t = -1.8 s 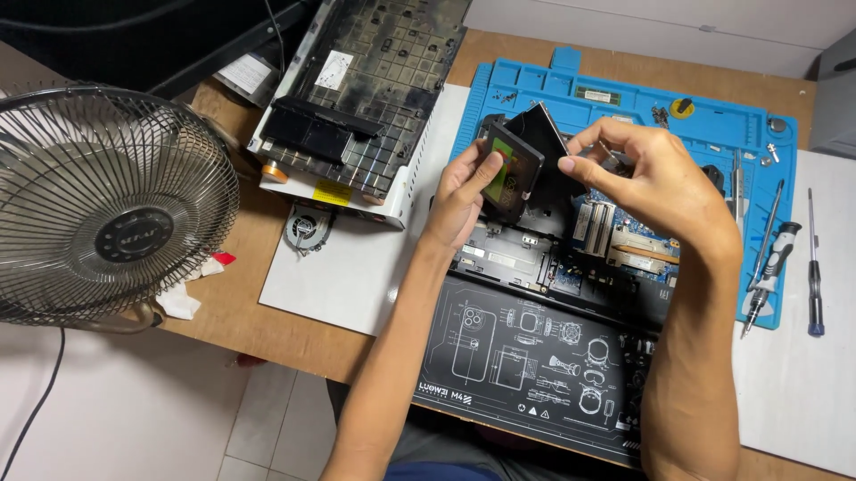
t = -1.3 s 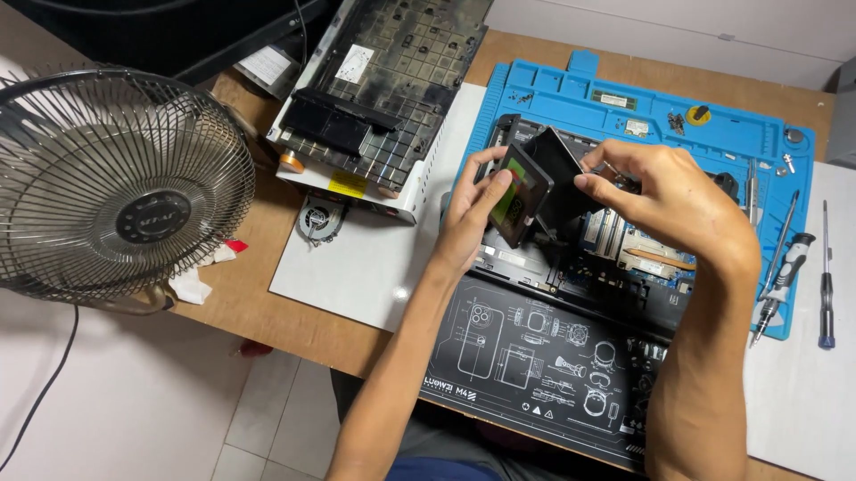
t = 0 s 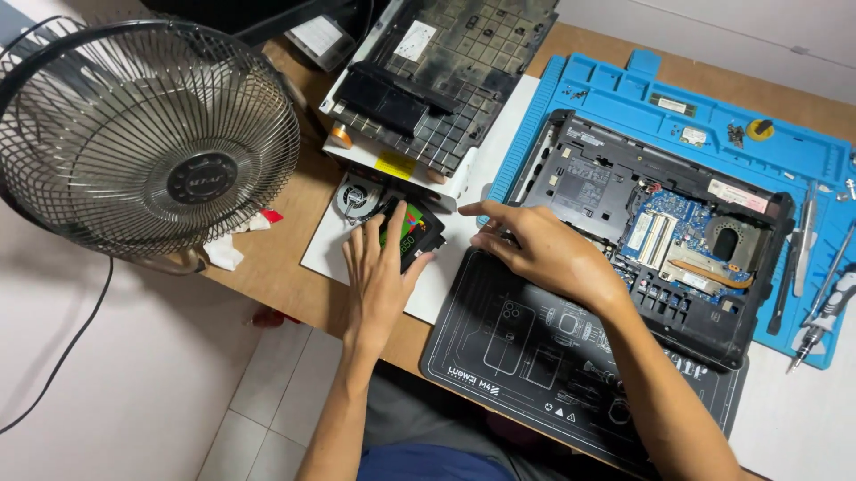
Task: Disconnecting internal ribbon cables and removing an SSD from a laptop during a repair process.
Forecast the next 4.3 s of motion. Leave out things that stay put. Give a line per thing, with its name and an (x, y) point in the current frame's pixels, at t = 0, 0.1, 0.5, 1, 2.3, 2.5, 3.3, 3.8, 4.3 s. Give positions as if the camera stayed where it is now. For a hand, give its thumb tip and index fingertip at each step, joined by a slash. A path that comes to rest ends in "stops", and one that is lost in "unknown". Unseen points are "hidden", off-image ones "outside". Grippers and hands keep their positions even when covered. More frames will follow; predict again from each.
black SSD with green label and caddy: (409, 231) (410, 234) (408, 236) (402, 224) (382, 226) (382, 226) (382, 226) (378, 224) (365, 220)
left hand: (430, 256)/(402, 204) (433, 254)/(403, 203) (434, 249)/(401, 215) (429, 232)/(393, 206) (340, 209)/(327, 192) (337, 206)/(321, 187) (359, 223)/(347, 197) (377, 228)/(365, 201) (362, 220)/(353, 201)
right hand: (474, 240)/(462, 216) (482, 240)/(467, 217) (509, 241)/(502, 224) (542, 233)/(527, 230) (421, 280)/(419, 252) (421, 281)/(414, 250) (424, 270)/(419, 250) (425, 270)/(422, 254) (411, 265)/(403, 244)

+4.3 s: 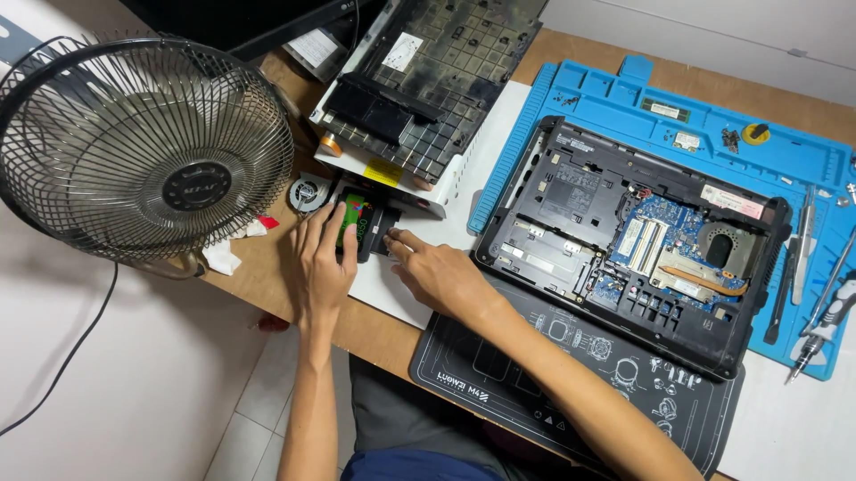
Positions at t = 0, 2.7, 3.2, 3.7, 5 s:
black SSD with green label and caddy: (356, 224) (508, 181) stops
dark precision screwdriver with silver cap: hidden (837, 211) (838, 209) outside outside
right hand: (400, 268)/(393, 248) (787, 212)/(807, 214) (785, 201)/(806, 213) (805, 183)/(820, 228) outside

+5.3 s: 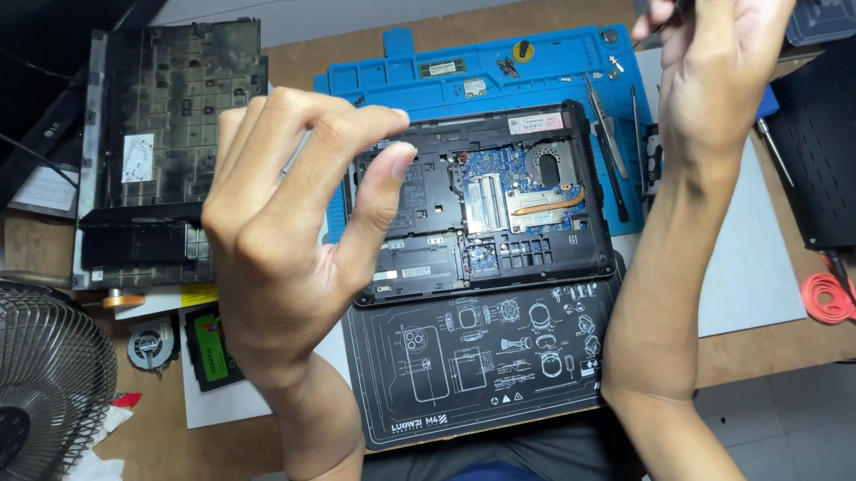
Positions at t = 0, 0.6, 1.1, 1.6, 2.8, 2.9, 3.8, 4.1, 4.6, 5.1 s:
dark precision screwdriver with silver cap: (665, 19) hidden hidden (623, 49) (599, 81) stops
left hand: (400, 144)/(399, 131) (395, 169)/(392, 142) (393, 168)/(388, 141) (424, 169)/(412, 152) (431, 178)/(419, 164) (434, 183)/(421, 166) (475, 196)/(462, 187) (462, 246)/(470, 237) (470, 267)/(471, 262) (462, 262)/(462, 265)
right hand: outside outside outside/(773, 4) (622, 65)/(615, 46) (608, 71)/(613, 57) (631, 47)/(632, 49) (497, 258)/(496, 239) (494, 254)/(498, 245) (489, 252)/(489, 243) (489, 252)/(488, 244)

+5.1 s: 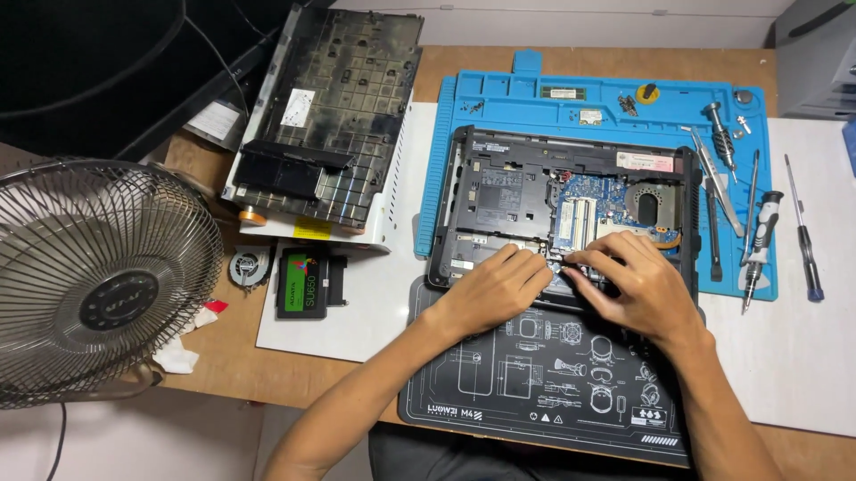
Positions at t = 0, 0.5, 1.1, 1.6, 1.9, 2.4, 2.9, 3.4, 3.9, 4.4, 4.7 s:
left hand: (542, 274)/(541, 278) (547, 278)/(534, 275) (545, 275)/(541, 273) (540, 269)/(539, 274) (543, 269)/(542, 270) (552, 277)/(542, 268) (547, 270)/(541, 267) (552, 271)/(546, 273) (543, 257)/(538, 261) (553, 268)/(548, 267) (564, 280)/(557, 265)

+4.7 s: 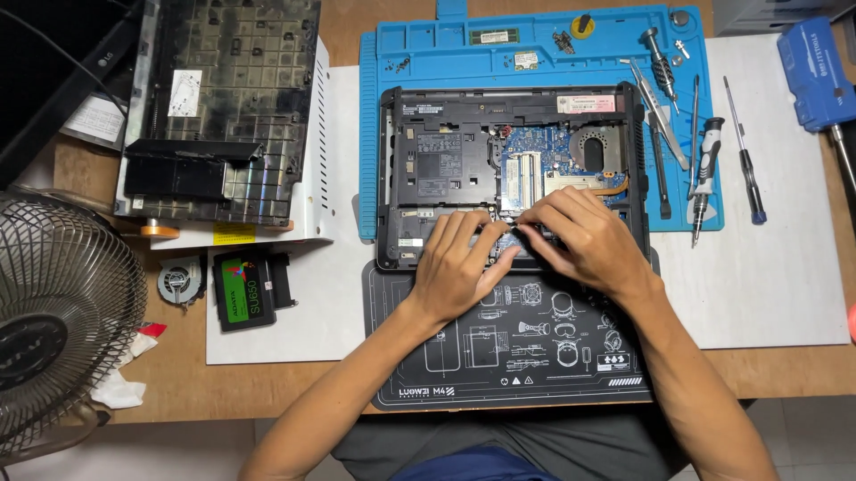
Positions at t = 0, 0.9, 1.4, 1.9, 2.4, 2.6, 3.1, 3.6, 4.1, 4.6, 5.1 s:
left hand: (512, 244)/(503, 229) (502, 236)/(497, 235) (500, 236)/(497, 233) (497, 240)/(498, 239) (510, 242)/(503, 234) (505, 239)/(501, 230) (498, 234)/(500, 228) (495, 230)/(495, 222) (495, 228)/(501, 220) (491, 225)/(500, 221) (484, 215)/(490, 211)

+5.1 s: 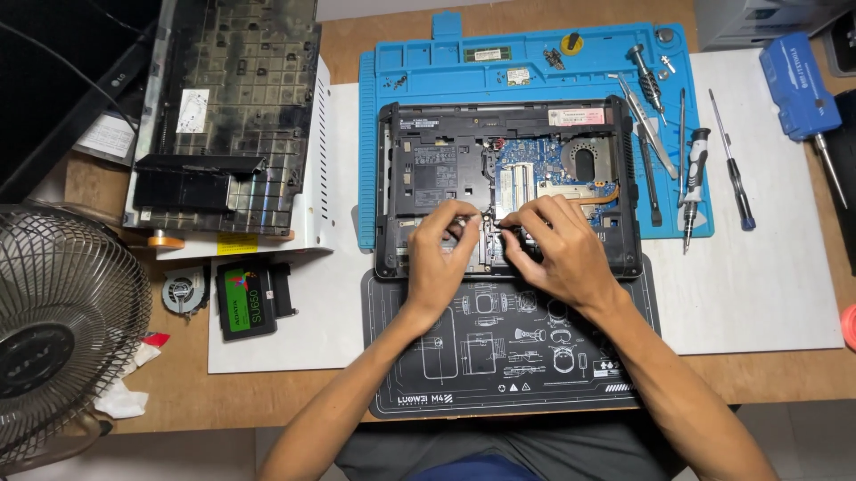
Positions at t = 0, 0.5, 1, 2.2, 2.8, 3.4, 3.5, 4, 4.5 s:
thin black internal laptop cable: (481, 214) (481, 209) (484, 202) (472, 160) (472, 173) (467, 185) (465, 187) (479, 193) (472, 191)
left hand: (477, 223)/(483, 219) (494, 226)/(483, 211) (489, 213)/(485, 201) (464, 152)/(465, 163) (494, 177)/(492, 211) (492, 233)/(496, 217) (494, 233)/(494, 221) (481, 201)/(476, 200) (488, 221)/(486, 215)

